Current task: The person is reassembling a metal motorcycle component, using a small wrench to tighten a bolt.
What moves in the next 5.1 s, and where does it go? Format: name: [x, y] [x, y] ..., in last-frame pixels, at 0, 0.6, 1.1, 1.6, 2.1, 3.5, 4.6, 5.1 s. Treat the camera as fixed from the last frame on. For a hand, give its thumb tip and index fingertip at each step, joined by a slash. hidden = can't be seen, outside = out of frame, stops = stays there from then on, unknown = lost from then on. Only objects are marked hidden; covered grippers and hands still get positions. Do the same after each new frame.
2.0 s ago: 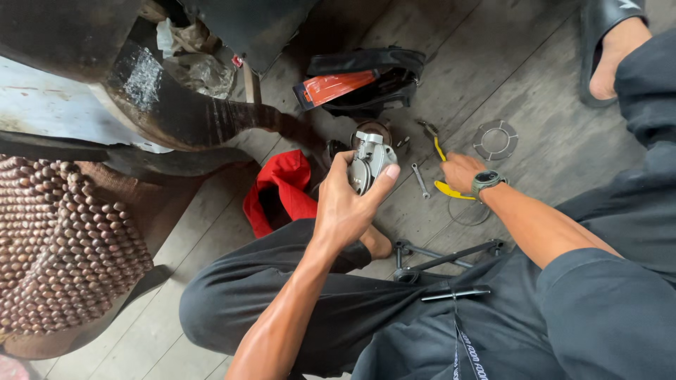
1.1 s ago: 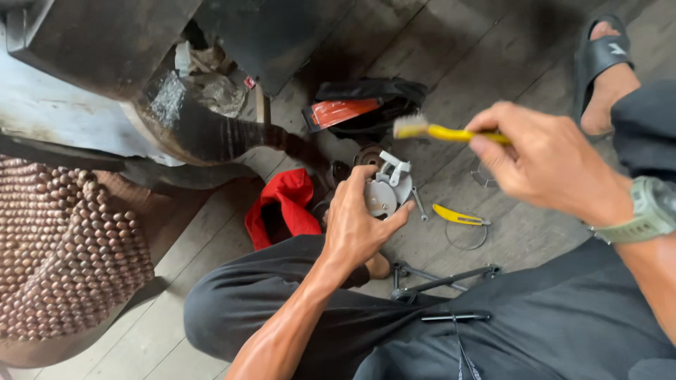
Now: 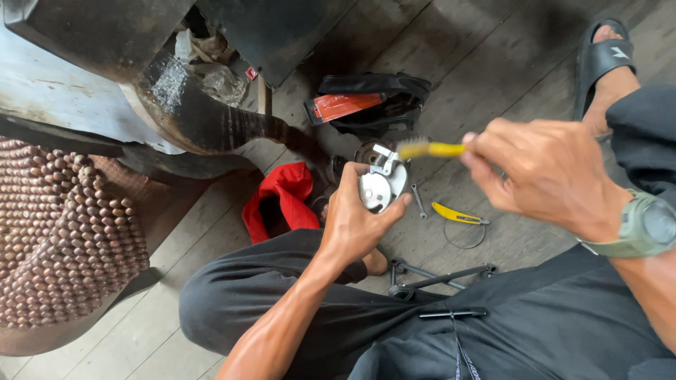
silver metal brake caliper: [382, 182] [386, 189] [383, 188] [382, 190] [376, 184] [374, 186] [385, 195] [389, 214]
yellow-handled wire brush: [449, 150] [463, 131] [439, 167] [437, 167] [461, 135] [417, 152] [449, 159] [434, 176]
left hand: [408, 200]/[375, 181] [411, 207]/[379, 188] [409, 205]/[374, 186] [408, 206]/[371, 189] [405, 200]/[365, 183] [395, 198]/[367, 182] [369, 185]/[393, 184] [378, 206]/[405, 193]
right hand: [467, 149]/[484, 152] [490, 132]/[505, 136] [463, 166]/[475, 167] [463, 168]/[468, 166] [485, 142]/[478, 130] [431, 160]/[443, 185] [453, 166]/[458, 153] [444, 184]/[441, 169]

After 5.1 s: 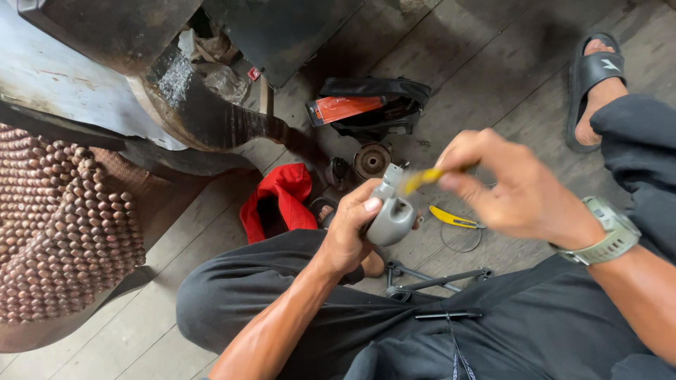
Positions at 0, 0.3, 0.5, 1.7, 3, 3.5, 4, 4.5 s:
silver metal brake caliper: [390, 211] [394, 212] [394, 209] [397, 207] [399, 200] [381, 187] [353, 194] [350, 190]
yellow-handled wire brush: [435, 174] [444, 158] [456, 159] [455, 174] [483, 137] [466, 143] [426, 157] [411, 157]
left hand: [380, 203]/[406, 192] [381, 204]/[407, 199] [381, 206]/[400, 193] [419, 216]/[403, 190] [413, 213]/[394, 188] [391, 199]/[371, 176] [382, 210]/[348, 181] [378, 204]/[345, 177]
right hand: [444, 183]/[442, 168] [454, 168]/[466, 157] [446, 170]/[455, 174] [455, 184]/[460, 181] [469, 150]/[479, 148] [453, 151]/[459, 142] [418, 169]/[427, 162] [409, 165]/[415, 163]

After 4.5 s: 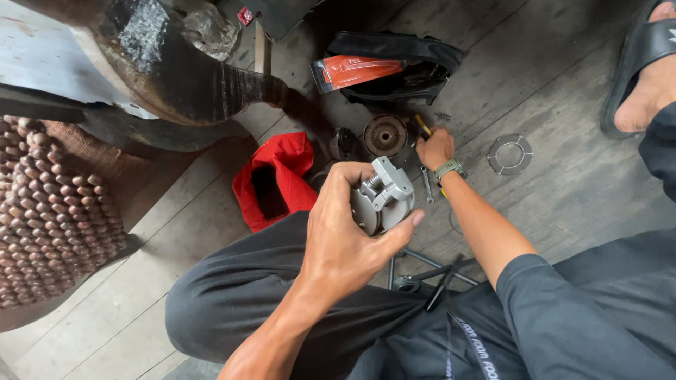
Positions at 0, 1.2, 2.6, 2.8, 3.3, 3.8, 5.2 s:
silver metal brake caliper: [381, 197] [457, 280] [469, 278] [468, 277] [449, 237] [420, 189] [416, 193]
yellow-handled wire brush: [425, 128] [557, 241] [570, 275] [560, 276] [605, 231] outside outside
small silver bolt with nut: hidden [468, 208] [471, 235] [465, 240] [489, 184] [594, 160] [621, 160]
left hand: [417, 218]/[377, 181] [450, 238]/[457, 204] [473, 250]/[459, 219] [464, 241]/[463, 220] [444, 200]/[434, 173] [433, 196]/[413, 169] [461, 132]/[463, 121]
right hand: [421, 138]/[428, 136] [482, 201]/[481, 189] [482, 221]/[482, 236] [479, 225]/[479, 240] [507, 184]/[506, 183] [615, 159]/[616, 160] [656, 155]/[632, 190]

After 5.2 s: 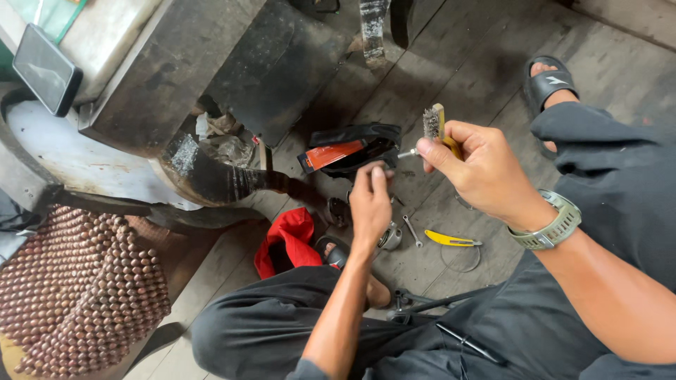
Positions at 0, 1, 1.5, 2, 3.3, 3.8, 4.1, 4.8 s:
yellow-handled wire brush: [444, 135] [403, 180] [408, 183] [414, 159] [415, 230] stops
small silver bolt with nut: [409, 153] [368, 196] [369, 197] [345, 194] [329, 190] [337, 192] [346, 191] [349, 195]
small silver combination wrench: [412, 230] [412, 230] [412, 230] [412, 230] hidden [404, 145] [405, 158] [385, 196]
left hand: [378, 170]/[383, 164] [366, 198]/[364, 190] [367, 200]/[368, 194] [347, 195]/[344, 189] [323, 196]/[318, 185] [330, 201]/[326, 187] [338, 200]/[339, 192] [348, 203]/[344, 194]
right hand: [428, 146]/[433, 169] [379, 193]/[378, 185] [382, 196]/[381, 191] [418, 168]/[409, 162] [405, 214]/[409, 205] [406, 145]/[411, 144] [408, 154]/[404, 156] [376, 198]/[374, 191]

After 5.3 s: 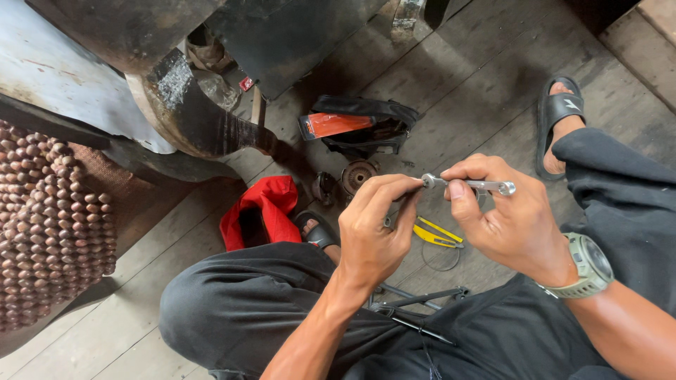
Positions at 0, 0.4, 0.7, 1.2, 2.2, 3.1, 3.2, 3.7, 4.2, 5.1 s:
small silver bolt with nut: [427, 180] [432, 183] [435, 189] [432, 191] [404, 168] [411, 173] [418, 178] [421, 185] stops
small silver combination wrench: [471, 185] [476, 175] [476, 166] [471, 172] [438, 196] [426, 198] hidden hidden hidden hidden
left hand: [415, 191]/[418, 184] [419, 194]/[423, 187] [419, 197]/[426, 190] [423, 195]/[426, 188] [398, 181]/[396, 172] [399, 184]/[402, 176] [407, 189]/[409, 182] [409, 190]/[409, 197] [414, 195]/[411, 183] [415, 197]/[413, 184]
right hand: [458, 183]/[452, 174] [456, 180]/[452, 173] [459, 170]/[452, 177] [452, 178]/[445, 180] [425, 199]/[427, 190] [426, 195]/[423, 183] [426, 193]/[423, 175] [432, 184]/[422, 182] [433, 187]/[427, 179] [431, 189]/[425, 177]

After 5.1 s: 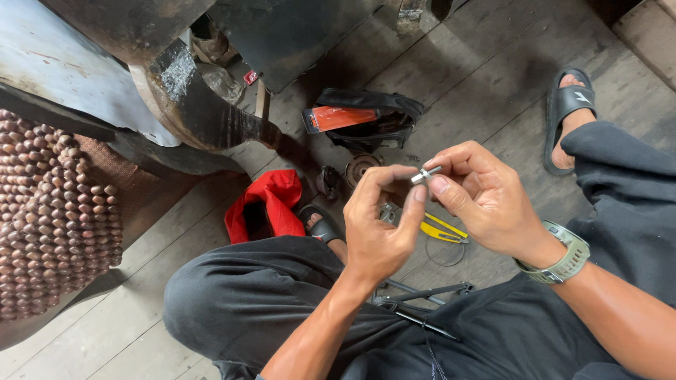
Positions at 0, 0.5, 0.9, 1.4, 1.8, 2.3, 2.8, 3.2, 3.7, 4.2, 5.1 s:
small silver bolt with nut: [426, 175] [425, 176] [426, 181] [427, 188] [409, 169] [412, 169] [422, 178] [415, 172] [410, 166] [417, 171] [424, 170]
small silver combination wrench: hidden hidden [440, 183] [448, 183] [464, 153] [478, 143] [447, 163] [429, 169] [432, 181] [438, 186] [442, 186]
left hand: [419, 189]/[416, 176] [415, 186]/[417, 182] [412, 188]/[416, 184] [412, 190]/[419, 201] [393, 178]/[403, 180] [407, 182]/[408, 170] [418, 190]/[413, 177] [409, 185]/[402, 174] [406, 181]/[398, 170] [414, 183]/[405, 171] [415, 181]/[415, 176]
right hand: [435, 182]/[429, 170] [434, 186]/[428, 172] [440, 187]/[425, 174] [437, 190]/[423, 179] [464, 141]/[454, 136] [497, 121]/[484, 126] [461, 139]/[453, 133] [438, 152]/[433, 166] [422, 175]/[412, 166] [422, 177]/[415, 168] [428, 175]/[419, 168]

